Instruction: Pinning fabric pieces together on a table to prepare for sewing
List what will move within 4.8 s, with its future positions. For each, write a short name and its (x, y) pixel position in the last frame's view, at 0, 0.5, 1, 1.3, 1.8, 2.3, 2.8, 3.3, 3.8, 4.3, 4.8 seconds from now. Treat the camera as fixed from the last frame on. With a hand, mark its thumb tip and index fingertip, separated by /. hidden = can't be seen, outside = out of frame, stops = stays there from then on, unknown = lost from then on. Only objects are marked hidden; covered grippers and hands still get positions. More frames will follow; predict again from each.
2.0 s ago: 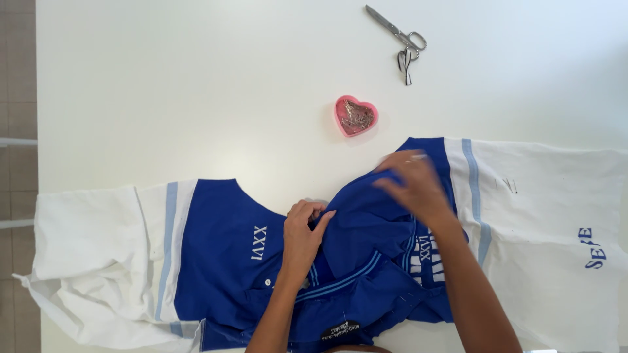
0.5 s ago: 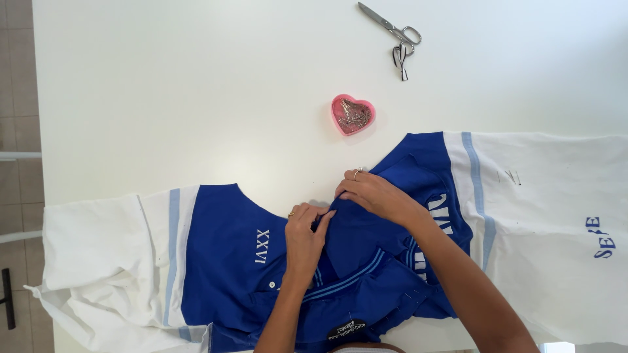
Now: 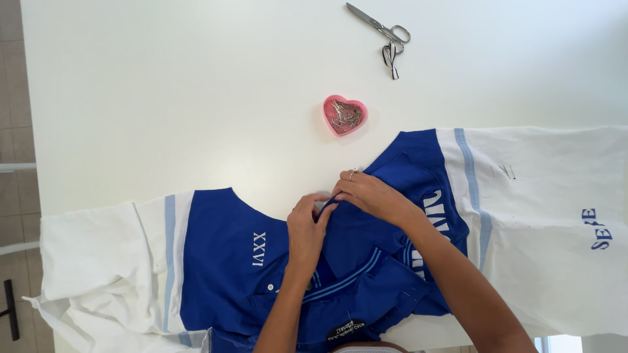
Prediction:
blue and white jersey fabric: (355, 238) (357, 238) (361, 233) (362, 234) (360, 237) (347, 248) (347, 252) (347, 254) (347, 254) (346, 250) (356, 242)
small metal sewing pin: hidden hidden hidden hidden (507, 178) (335, 205) (335, 205) (336, 203) (335, 205) (333, 206) hidden
left hand: (334, 203)/(326, 198) (333, 201)/(333, 193) (334, 200)/(335, 195) (334, 199)/(336, 198) (334, 200)/(335, 196) (330, 196)/(331, 192) (333, 197)/(336, 193) (337, 200)/(339, 194) (339, 199)/(340, 195) (332, 198)/(329, 188) (330, 199)/(328, 193)
right hand: (335, 198)/(339, 197) (333, 196)/(340, 193) (478, 185)/(476, 166) (487, 173)/(497, 172) (502, 172)/(503, 172) (334, 205)/(335, 203) (335, 208)/(337, 206) (337, 205)/(339, 204) (336, 207)/(345, 205) (336, 207)/(352, 208) (345, 200)/(358, 198)

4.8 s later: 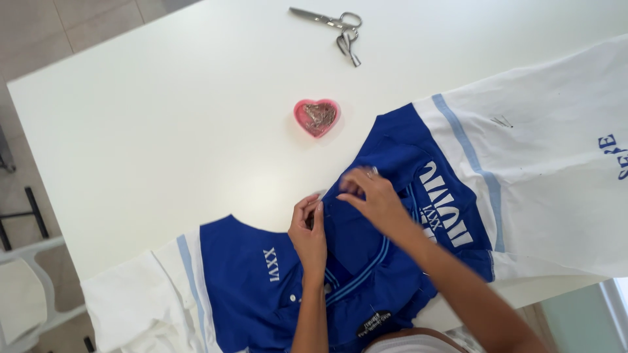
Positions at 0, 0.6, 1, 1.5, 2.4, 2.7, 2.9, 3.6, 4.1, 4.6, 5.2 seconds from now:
left hand: (322, 202)/(319, 196) (336, 199)/(335, 193) (339, 197)/(338, 198) (336, 200)/(335, 198) (341, 198)/(327, 187) (346, 191)/(335, 180) (340, 190)/(341, 189) (340, 189)/(340, 184) (343, 185)/(339, 185) (339, 186)/(338, 182) (339, 185)/(338, 178)
right hand: (336, 199)/(348, 194) (334, 198)/(339, 188) (342, 197)/(348, 185) (342, 196)/(349, 192) (341, 188)/(343, 185) (342, 187)/(344, 184) (341, 185)/(344, 183) (343, 185)/(347, 182) (344, 184)/(349, 182) (370, 164)/(368, 159) (510, 125)/(515, 126)

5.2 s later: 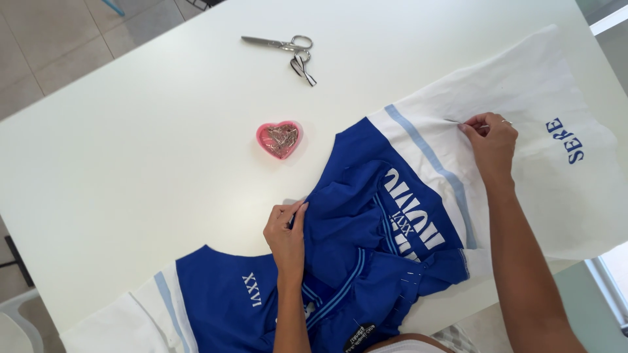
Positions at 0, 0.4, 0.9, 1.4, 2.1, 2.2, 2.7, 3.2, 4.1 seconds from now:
blue and white jersey fabric: (333, 247) (332, 248) (332, 248) (331, 248) (332, 255) (333, 255) (332, 255) (331, 251) (335, 234)
small metal sewing pin: hidden (471, 127) (474, 126) (438, 151) (313, 210) (311, 209) (309, 212) (308, 209) hidden
right hand: (462, 125)/(467, 126) (468, 128)/(476, 128) (474, 131)/(478, 127) (441, 143)/(443, 141) (313, 214)/(316, 212) (313, 213)/(316, 211) (314, 214)/(317, 210) (322, 207)/(324, 197) (351, 166)/(348, 159)

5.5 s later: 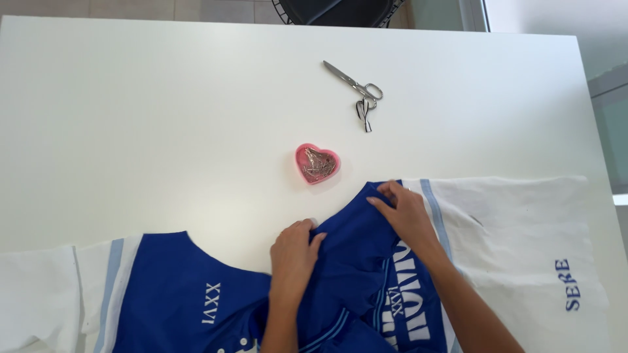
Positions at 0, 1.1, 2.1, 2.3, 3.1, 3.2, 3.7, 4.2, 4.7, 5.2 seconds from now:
small metal sewing pin: hidden hidden hidden hidden (475, 218) (475, 218) (482, 215) (484, 215) (492, 216) (337, 223)
left hand: (324, 233)/(316, 232) (334, 236)/(332, 231) (344, 230)/(337, 222) (340, 229)/(334, 228) (332, 227)/(332, 229) (333, 227)/(332, 228) (334, 227)/(333, 228) (336, 226)/(334, 228) (337, 226)/(336, 225) (335, 222)/(337, 220)
right hand: (369, 200)/(377, 197) (335, 231)/(339, 227) (337, 224)/(338, 223) (337, 226)/(339, 224) (478, 225)/(483, 219) (479, 224)/(481, 223) (482, 222)/(487, 219) (486, 220)/(490, 215) (494, 214)/(497, 212) (339, 228)/(338, 226)

